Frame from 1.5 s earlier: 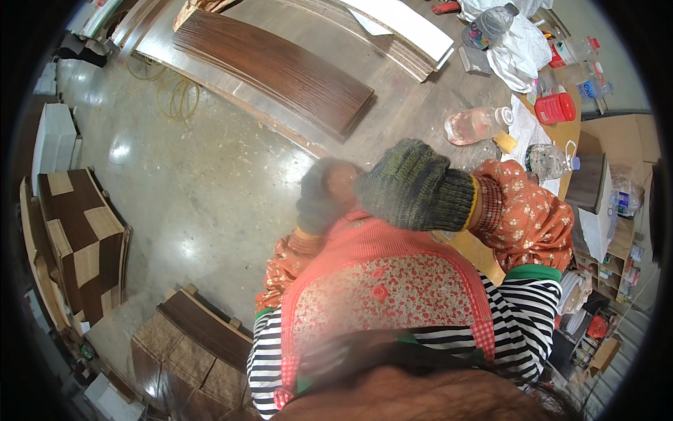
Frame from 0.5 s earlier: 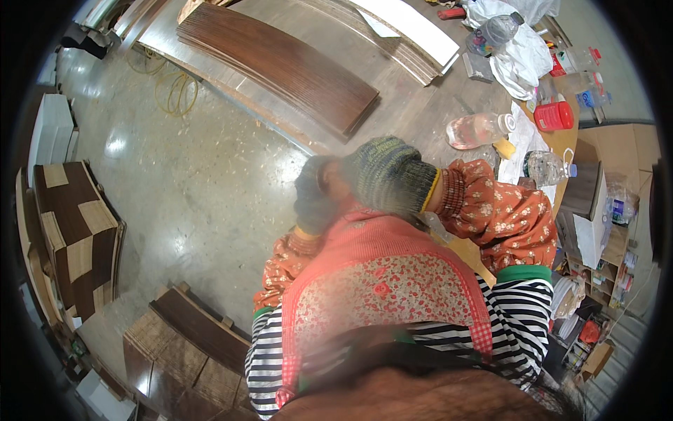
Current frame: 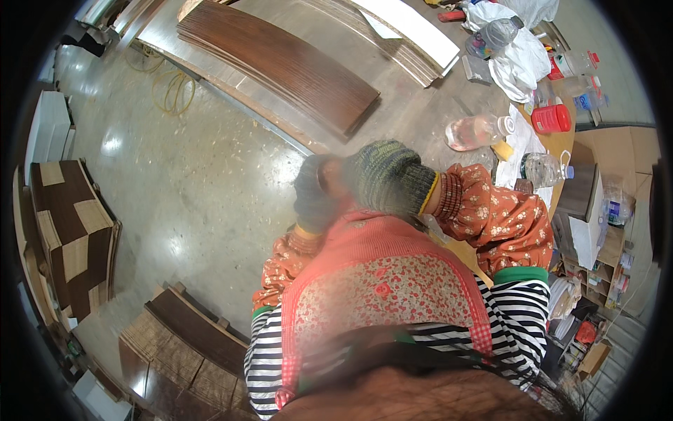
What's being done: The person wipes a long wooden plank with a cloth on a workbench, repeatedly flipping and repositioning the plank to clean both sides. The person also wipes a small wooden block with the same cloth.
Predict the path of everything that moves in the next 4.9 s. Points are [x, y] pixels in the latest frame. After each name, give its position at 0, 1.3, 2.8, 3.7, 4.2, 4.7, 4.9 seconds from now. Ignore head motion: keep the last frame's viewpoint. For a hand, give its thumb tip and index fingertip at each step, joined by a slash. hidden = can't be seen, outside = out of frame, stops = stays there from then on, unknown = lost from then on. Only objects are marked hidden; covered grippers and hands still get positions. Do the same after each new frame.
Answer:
small round brown wooden block: [332, 179] [341, 179] [345, 191] [348, 195] [342, 187] stops
left hand: [345, 174]/[329, 158] [351, 178]/[338, 159] [360, 209]/[349, 176] [364, 201]/[350, 172] [354, 198]/[351, 168] [348, 193]/[335, 174] [346, 195]/[328, 173]
right hand: [349, 198]/[339, 173] [370, 185]/[381, 175] [373, 203]/[377, 190] [369, 202]/[367, 195] [372, 207]/[374, 197] [364, 207]/[377, 201] [353, 216]/[357, 211]

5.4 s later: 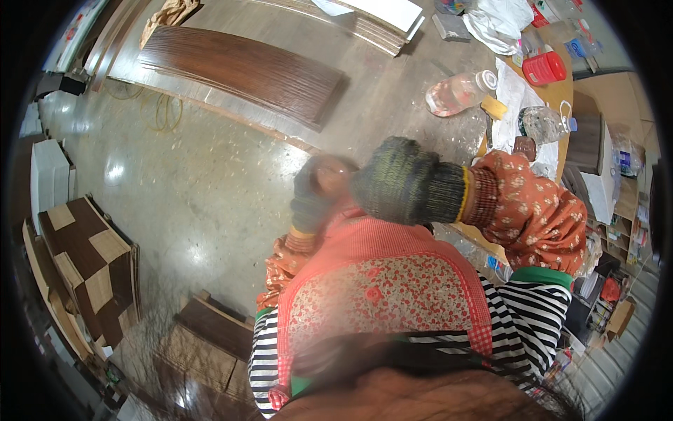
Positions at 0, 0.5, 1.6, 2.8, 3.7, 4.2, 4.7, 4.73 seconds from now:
small round brown wooden block: [331, 177] [336, 174] [331, 175] [317, 178] [331, 181] stops
left hand: [338, 179]/[326, 164] [344, 180]/[326, 155] [342, 180]/[328, 155] [325, 184]/[304, 163] [340, 191]/[323, 160] [341, 186]/[321, 161] [347, 191]/[331, 162] [347, 191]/[330, 161]
right hand: [362, 197]/[379, 171] [364, 174]/[367, 164] [361, 190]/[359, 176] [353, 198]/[372, 172] [360, 142]/[368, 132] [358, 198]/[362, 181] [356, 216]/[359, 192] [355, 216]/[357, 192]

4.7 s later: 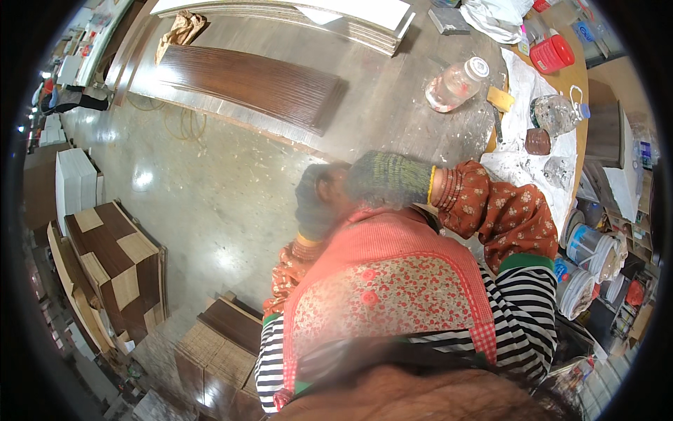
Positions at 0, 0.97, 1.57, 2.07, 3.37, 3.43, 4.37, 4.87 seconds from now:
small round brown wooden block: [332, 185] [335, 174] [341, 176] [341, 172] [336, 187] [335, 187] [354, 199] [320, 194]
left hand: [351, 193]/[331, 164] [355, 189]/[323, 163] [356, 183]/[330, 157] [360, 181]/[333, 154] [341, 182]/[327, 169] [340, 184]/[326, 169] [375, 203]/[349, 181] [335, 211]/[325, 193]
right hand: [357, 217]/[360, 193] [361, 205]/[370, 182] [364, 194]/[385, 170] [373, 178]/[391, 164] [375, 193]/[372, 180] [375, 201]/[370, 187] [382, 226]/[386, 205] [345, 217]/[357, 203]

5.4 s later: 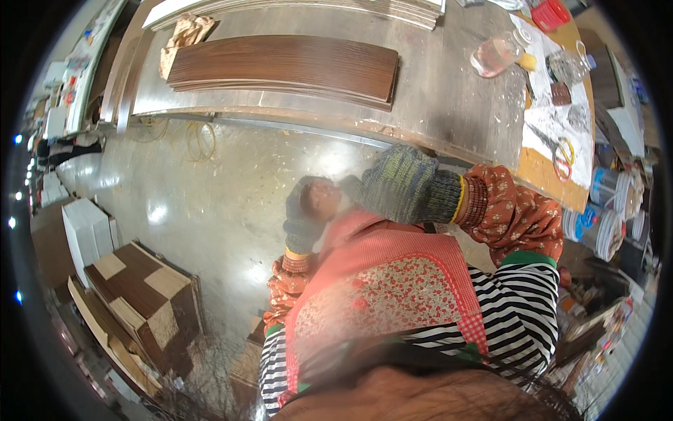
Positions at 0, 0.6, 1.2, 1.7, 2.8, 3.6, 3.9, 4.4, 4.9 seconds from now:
small round brown wooden block: [321, 199] [322, 179] [328, 168] [322, 182] [314, 198] [324, 195] [325, 193] [328, 195] [330, 201]
left hand: [333, 203]/[320, 185] [330, 184]/[318, 160] [337, 172]/[316, 152] [330, 185]/[312, 163] [326, 198]/[311, 181] [339, 200]/[316, 176] [338, 197]/[317, 175] [343, 201]/[319, 175] [343, 208]/[319, 180]
right hand: [365, 190]/[373, 180] [369, 189]/[373, 176] [364, 167]/[370, 158] [357, 214]/[365, 199] [348, 207]/[341, 199] [345, 203]/[344, 192] [343, 209]/[344, 195] [348, 211]/[348, 206] [342, 202]/[340, 196]

